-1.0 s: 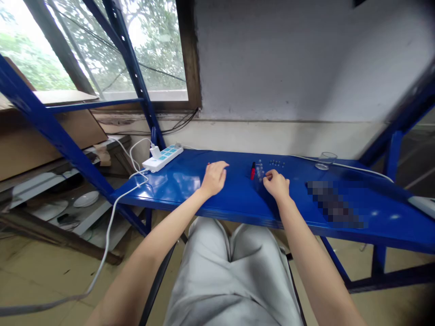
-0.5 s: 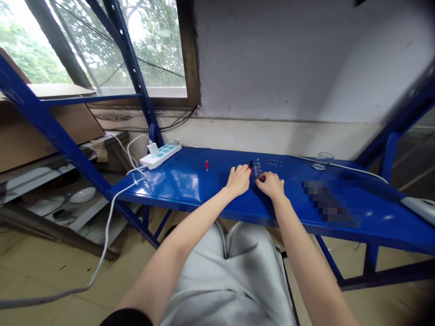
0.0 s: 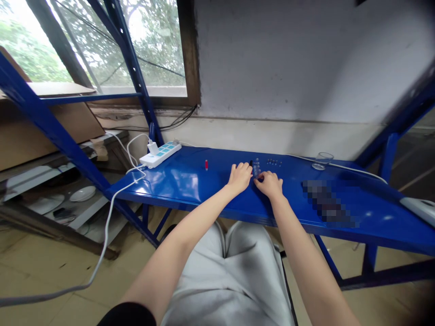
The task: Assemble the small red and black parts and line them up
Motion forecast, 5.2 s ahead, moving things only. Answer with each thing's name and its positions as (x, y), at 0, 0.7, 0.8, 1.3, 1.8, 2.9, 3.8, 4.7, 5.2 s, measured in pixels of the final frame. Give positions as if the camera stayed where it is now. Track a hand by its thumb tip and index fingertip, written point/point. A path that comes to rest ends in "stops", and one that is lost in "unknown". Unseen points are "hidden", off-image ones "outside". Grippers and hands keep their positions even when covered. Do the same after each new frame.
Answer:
small red cylindrical part: hidden hidden hidden (244, 171) (245, 172) (231, 167) (212, 166) stops
left hand: (252, 175)/(250, 172) (252, 174)/(252, 171) (251, 174)/(252, 172) (241, 171)/(241, 171) (241, 171)/(240, 170) (194, 155)/(196, 154) (184, 161)/(186, 161) (248, 174)/(255, 160) (248, 170)/(248, 169)
right hand: (256, 179)/(258, 179) (256, 179)/(258, 180) (256, 179)/(258, 180) (257, 179)/(258, 180) (250, 180)/(251, 182) (227, 173)/(229, 174) (210, 171)/(211, 170) (263, 174)/(262, 171) (256, 176)/(258, 176)

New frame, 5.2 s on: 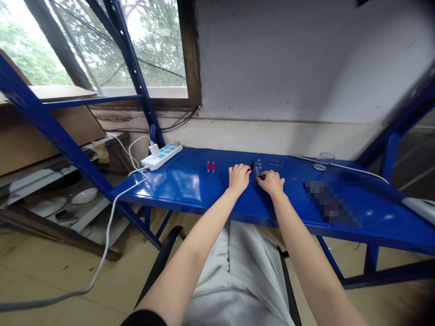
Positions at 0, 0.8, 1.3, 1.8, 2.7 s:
small red cylindrical part: hidden (249, 168) (251, 172) (245, 170) (219, 167)
left hand: (250, 171)/(250, 170) (245, 169)/(246, 167) (251, 173)/(253, 173) (214, 156)/(218, 157) (186, 162)/(193, 163)
right hand: (258, 177)/(260, 177) (254, 176)/(254, 178) (254, 175)/(254, 177) (241, 174)/(243, 176) (217, 174)/(219, 171)

